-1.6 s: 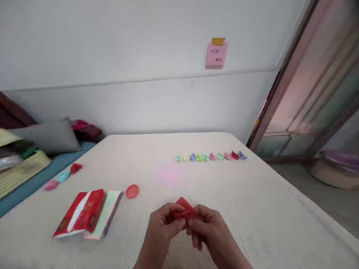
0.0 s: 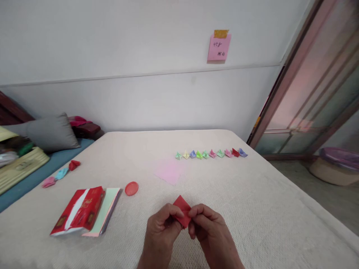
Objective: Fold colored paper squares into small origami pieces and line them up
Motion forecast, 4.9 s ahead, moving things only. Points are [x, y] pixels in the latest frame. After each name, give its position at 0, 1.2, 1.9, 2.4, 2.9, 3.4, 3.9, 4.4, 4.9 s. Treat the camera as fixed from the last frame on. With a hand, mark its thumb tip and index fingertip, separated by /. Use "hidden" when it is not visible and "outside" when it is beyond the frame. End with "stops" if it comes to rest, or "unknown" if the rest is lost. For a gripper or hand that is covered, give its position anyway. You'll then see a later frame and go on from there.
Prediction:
red folded origami paper: [183, 210] [183, 208] [183, 207] [185, 208] [186, 210] [186, 208] [186, 212] [191, 205] [191, 208]
left hand: [185, 219]/[185, 223] [179, 206]/[188, 218] [181, 208]/[185, 221] [183, 209]/[187, 223] [185, 210]/[188, 225] [191, 214]/[192, 225] [180, 212]/[183, 221] [173, 216]/[179, 198] [185, 218]/[193, 214]
right hand: [191, 215]/[191, 216] [188, 214]/[193, 212] [191, 207]/[192, 210] [192, 204]/[193, 220] [194, 203]/[196, 223] [187, 211]/[191, 221] [190, 210]/[192, 222] [197, 203]/[199, 212] [193, 207]/[199, 213]

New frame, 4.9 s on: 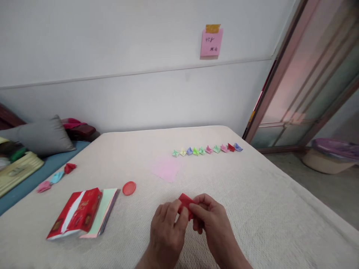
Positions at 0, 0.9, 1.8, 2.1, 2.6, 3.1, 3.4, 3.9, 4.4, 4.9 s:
red folded origami paper: [186, 204] [181, 205] [179, 208] [177, 211] [179, 215] [176, 220] stops
left hand: [181, 213]/[189, 209] [180, 205]/[184, 208] [183, 211]/[183, 211] [184, 213]/[181, 216] [181, 210]/[182, 216] [171, 206]/[179, 220] [168, 203]/[179, 221] [173, 205]/[178, 215] [176, 204]/[182, 217] [174, 206]/[182, 215]
right hand: [189, 202]/[194, 208] [187, 207]/[188, 215] [185, 209]/[183, 207] [183, 212]/[180, 212] [184, 213]/[177, 209] [186, 219]/[173, 210] [186, 223]/[170, 214] [186, 214]/[181, 212] [187, 216]/[177, 221] [187, 216]/[181, 226]

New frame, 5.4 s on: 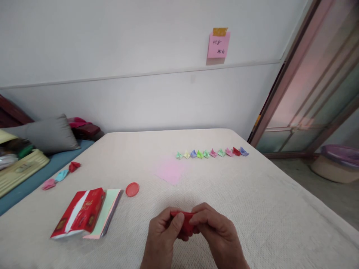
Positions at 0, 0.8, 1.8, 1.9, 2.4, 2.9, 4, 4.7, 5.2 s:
red folded origami paper: [186, 223] [188, 220] [191, 221] [190, 222] [190, 219] [184, 219] [184, 223] [186, 214] [186, 210]
left hand: [184, 212]/[191, 220] [184, 215]/[189, 218] [185, 218]/[190, 221] [186, 221]/[191, 223] [183, 214]/[186, 217] [188, 220]/[184, 217] [179, 213]/[181, 223] [189, 216]/[194, 220] [187, 214]/[190, 213]
right hand: [194, 220]/[191, 230] [194, 215]/[193, 217] [197, 217]/[194, 220] [196, 216]/[195, 224] [196, 213]/[197, 228] [193, 217]/[192, 226] [189, 216]/[193, 231] [196, 208]/[203, 226] [195, 207]/[201, 225]

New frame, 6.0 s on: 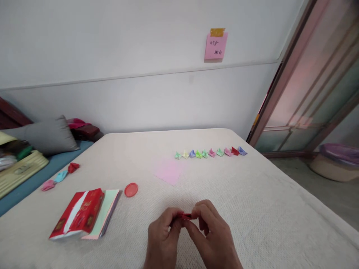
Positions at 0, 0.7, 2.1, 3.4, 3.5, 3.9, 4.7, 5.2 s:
left hand: [185, 216]/[188, 218] [182, 215]/[189, 217] [186, 221]/[183, 211] [185, 218]/[180, 217] [186, 218]/[181, 217] [186, 216]/[183, 218] [182, 220]/[181, 226] [185, 217]/[176, 203]
right hand: [189, 218]/[191, 226] [192, 225]/[191, 229] [187, 222]/[186, 213] [184, 218]/[186, 219] [185, 217]/[187, 219] [184, 219]/[188, 221] [186, 223]/[187, 229] [189, 220]/[187, 227]

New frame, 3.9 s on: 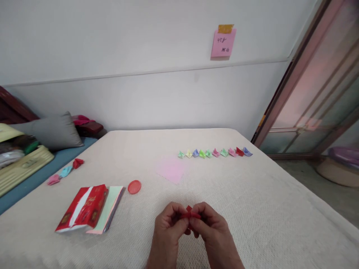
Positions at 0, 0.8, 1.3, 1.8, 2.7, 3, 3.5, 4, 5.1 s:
left hand: [191, 216]/[187, 217] [188, 219]/[186, 225] [190, 216]/[181, 202] [185, 213]/[179, 201] [183, 211]/[179, 201] [181, 209]/[176, 199] [182, 209]/[175, 201] [189, 213]/[182, 199] [192, 219]/[194, 222]
right hand: [189, 218]/[193, 220] [191, 222]/[193, 229] [195, 219]/[193, 226] [190, 212]/[190, 220] [186, 214]/[189, 225] [184, 224]/[186, 222] [188, 214]/[187, 225] [190, 212]/[194, 223] [194, 224]/[192, 227]

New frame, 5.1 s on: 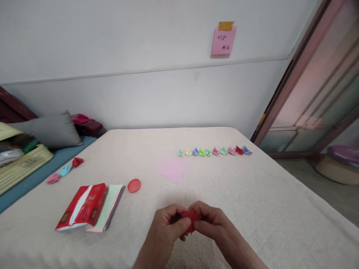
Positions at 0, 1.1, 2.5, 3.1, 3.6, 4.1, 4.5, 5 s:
red folded origami paper: [191, 219] [186, 215] [186, 214] [183, 214] [183, 221] [187, 211] [185, 212] [188, 210]
left hand: [192, 216]/[195, 220] [187, 218]/[189, 216] [187, 213]/[184, 219] [183, 209]/[181, 220] [183, 211]/[182, 220] [188, 213]/[189, 218] [183, 209]/[178, 202] [178, 201]/[182, 198]
right hand: [194, 222]/[192, 224] [195, 219]/[187, 223] [187, 220]/[190, 227] [182, 219]/[185, 228] [184, 222]/[187, 230] [187, 213]/[192, 229] [187, 214]/[193, 229] [190, 210]/[195, 226]

